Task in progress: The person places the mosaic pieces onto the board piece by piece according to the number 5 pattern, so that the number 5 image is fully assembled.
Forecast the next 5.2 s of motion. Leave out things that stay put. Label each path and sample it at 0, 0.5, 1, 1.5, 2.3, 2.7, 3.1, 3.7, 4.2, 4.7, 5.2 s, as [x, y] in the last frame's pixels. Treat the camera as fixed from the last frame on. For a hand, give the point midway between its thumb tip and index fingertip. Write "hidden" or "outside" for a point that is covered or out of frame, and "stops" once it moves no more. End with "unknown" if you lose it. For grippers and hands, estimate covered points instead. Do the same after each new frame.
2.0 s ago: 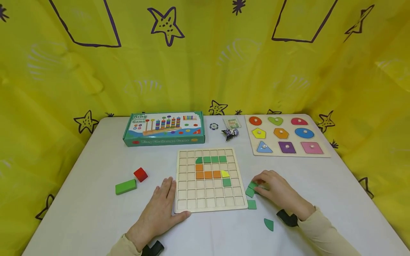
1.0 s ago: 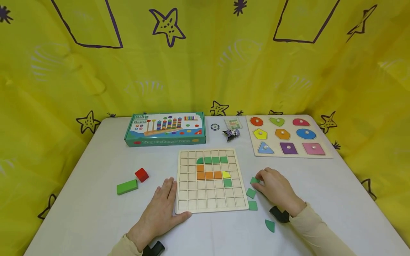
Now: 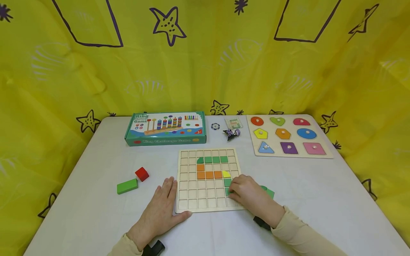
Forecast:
green quarter-circle mosaic tile: [263, 188] [263, 188] [263, 188] [261, 188] [258, 187] [257, 184] [249, 187] [232, 200] stops
right hand: [232, 195] [251, 188] [264, 191] [263, 191] [259, 188] [259, 186] [251, 189] [232, 203] [238, 200] [273, 196] [271, 193]

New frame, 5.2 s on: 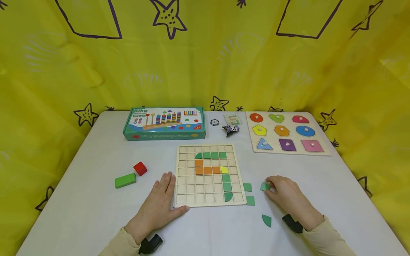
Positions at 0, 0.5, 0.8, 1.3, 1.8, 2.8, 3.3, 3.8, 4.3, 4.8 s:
green square mosaic tile: [265, 186] [242, 183] [219, 196] stops
green square mosaic tile: [248, 187] [248, 187] [248, 187] [248, 187] [248, 187] [223, 189] [209, 196] stops
right hand: [269, 190] [245, 185] [224, 199] [224, 200] [252, 186] [225, 191] [213, 200] [230, 191] [261, 205] [270, 225]

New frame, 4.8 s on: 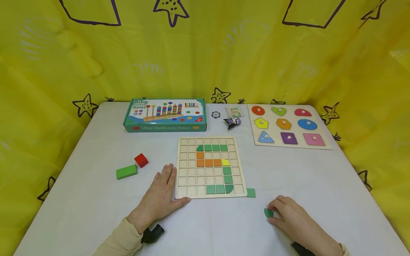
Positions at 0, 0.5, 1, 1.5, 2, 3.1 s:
green quarter-circle mosaic tile: [268, 213] [250, 206] [201, 189] stops
right hand: [270, 218] [252, 209] [205, 192] [204, 191] [203, 191] [255, 197]

